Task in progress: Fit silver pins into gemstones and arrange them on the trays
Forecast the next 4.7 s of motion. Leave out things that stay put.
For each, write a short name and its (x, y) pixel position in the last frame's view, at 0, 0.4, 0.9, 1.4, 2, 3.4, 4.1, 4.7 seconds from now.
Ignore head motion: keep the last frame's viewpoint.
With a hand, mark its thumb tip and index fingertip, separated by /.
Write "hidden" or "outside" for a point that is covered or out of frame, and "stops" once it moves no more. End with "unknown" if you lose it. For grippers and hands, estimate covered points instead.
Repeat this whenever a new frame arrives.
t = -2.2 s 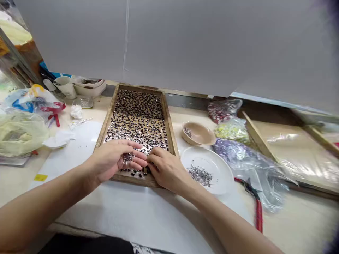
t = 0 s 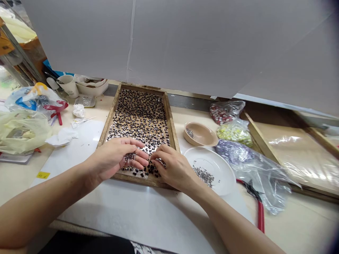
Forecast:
bunch of small silver pins: (129, 157) (129, 158) (130, 157) (130, 159) (131, 165) (128, 156) (129, 157) (130, 162)
left hand: (138, 150)/(144, 146) (139, 150)/(143, 146) (139, 151)/(143, 146) (139, 152)/(143, 148) (140, 159)/(147, 155) (136, 149)/(142, 147) (136, 149)/(142, 149) (140, 151)/(144, 155)
right hand: (154, 158)/(152, 161) (156, 159)/(157, 166) (154, 159)/(157, 167) (158, 160)/(157, 165) (156, 155)/(152, 157) (150, 160)/(151, 167) (152, 160)/(150, 168) (141, 153)/(137, 155)

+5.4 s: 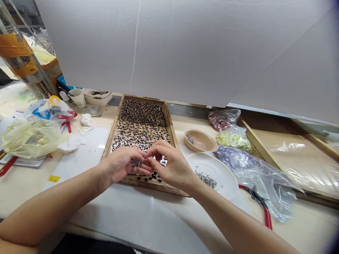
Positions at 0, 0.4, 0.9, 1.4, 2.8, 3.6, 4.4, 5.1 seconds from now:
bunch of small silver pins: (136, 164) (135, 166) (132, 158) (133, 158) (135, 164) (130, 156) (130, 156) (133, 157)
left hand: (145, 160)/(151, 159) (148, 160)/(150, 160) (142, 149)/(145, 153) (140, 152)/(145, 151) (146, 159)/(150, 157) (137, 150)/(140, 145) (138, 148)/(141, 147) (135, 146)/(140, 149)
right hand: (150, 158)/(148, 160) (150, 156)/(149, 159) (161, 158)/(159, 161) (152, 168)/(152, 172) (148, 155)/(146, 158) (149, 170)/(149, 176) (153, 165)/(149, 166) (141, 152)/(135, 151)

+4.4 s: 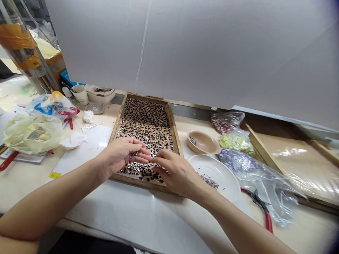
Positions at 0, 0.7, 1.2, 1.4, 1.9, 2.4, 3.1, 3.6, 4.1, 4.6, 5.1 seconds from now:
bunch of small silver pins: (133, 155) (136, 156) (137, 157) (137, 157) (134, 157) (135, 156) (134, 155) (134, 152) (134, 155) (150, 179) (156, 190)
left hand: (142, 147)/(145, 146) (138, 145)/(144, 148) (138, 144)/(146, 148) (138, 144)/(147, 148) (145, 157)/(149, 150) (143, 150)/(148, 150) (142, 150)/(147, 148) (142, 144)/(147, 146) (132, 135)/(146, 146) (146, 152)/(169, 166) (153, 163)/(165, 176)
right hand: (156, 165)/(152, 166) (145, 152)/(138, 150) (147, 153)/(141, 151) (148, 153)/(145, 157) (158, 154)/(157, 158) (149, 172)/(145, 176) (146, 172)/(146, 177) (153, 170)/(146, 172) (151, 154)/(143, 152) (152, 172)/(142, 169) (163, 180)/(158, 184)

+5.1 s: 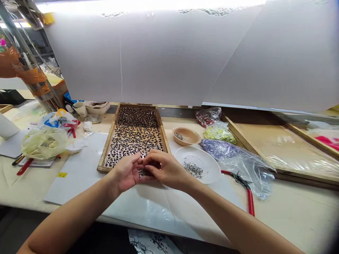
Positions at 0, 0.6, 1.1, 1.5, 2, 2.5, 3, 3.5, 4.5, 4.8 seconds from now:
bunch of small silver pins: (143, 174) (142, 189) (128, 189) (127, 185) (122, 184) (121, 183) (127, 177) (137, 176) (134, 177) (121, 173)
left hand: (140, 154)/(148, 161) (151, 177)/(153, 182) (130, 199)/(136, 182) (131, 185)/(133, 179) (127, 174)/(130, 177) (125, 172)/(129, 177) (124, 161)/(137, 168) (132, 158)/(145, 164) (143, 167)/(146, 172) (125, 164)/(128, 165)
right hand: (148, 166)/(145, 169) (154, 176)/(151, 178) (140, 166)/(139, 171) (136, 166)/(139, 173) (136, 166)/(140, 173) (136, 167)/(140, 173) (141, 159)/(137, 163) (143, 168)/(137, 171) (147, 168)/(145, 170) (149, 164)/(149, 169)

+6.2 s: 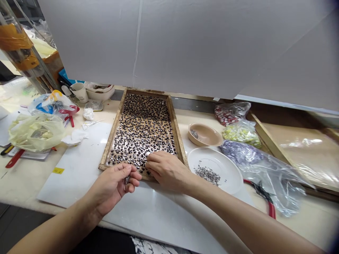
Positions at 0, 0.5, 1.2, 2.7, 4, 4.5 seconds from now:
bunch of small silver pins: (127, 181) (141, 199) (139, 198) (143, 191) (138, 200) (137, 202)
left hand: (132, 168)/(135, 170) (154, 183)/(154, 193) (145, 190)/(153, 190) (145, 177)/(157, 181) (146, 195)/(152, 192) (143, 194)/(150, 193)
right hand: (149, 168)/(152, 174) (156, 182)/(153, 188) (161, 169)/(158, 172) (159, 165)/(154, 168) (157, 168)/(155, 175) (150, 174)/(155, 178)

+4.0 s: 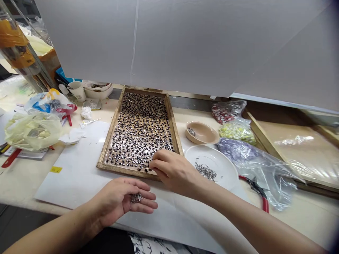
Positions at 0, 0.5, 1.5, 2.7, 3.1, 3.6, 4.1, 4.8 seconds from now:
bunch of small silver pins: (136, 198) (135, 199) (136, 196) (160, 186) (152, 202) (146, 206) (146, 204) (148, 202)
left hand: (144, 192)/(150, 190) (141, 191)/(147, 190) (143, 188)/(149, 186) (158, 168)/(173, 176) (161, 198)/(166, 194) (158, 200)/(160, 199) (155, 194)/(159, 199) (159, 188)/(163, 196)
right hand: (155, 166)/(153, 173) (148, 172)/(153, 176) (148, 174)/(151, 176) (172, 181)/(170, 186) (168, 169)/(166, 174) (155, 170)/(157, 173) (154, 171)/(157, 175) (161, 169)/(161, 175)

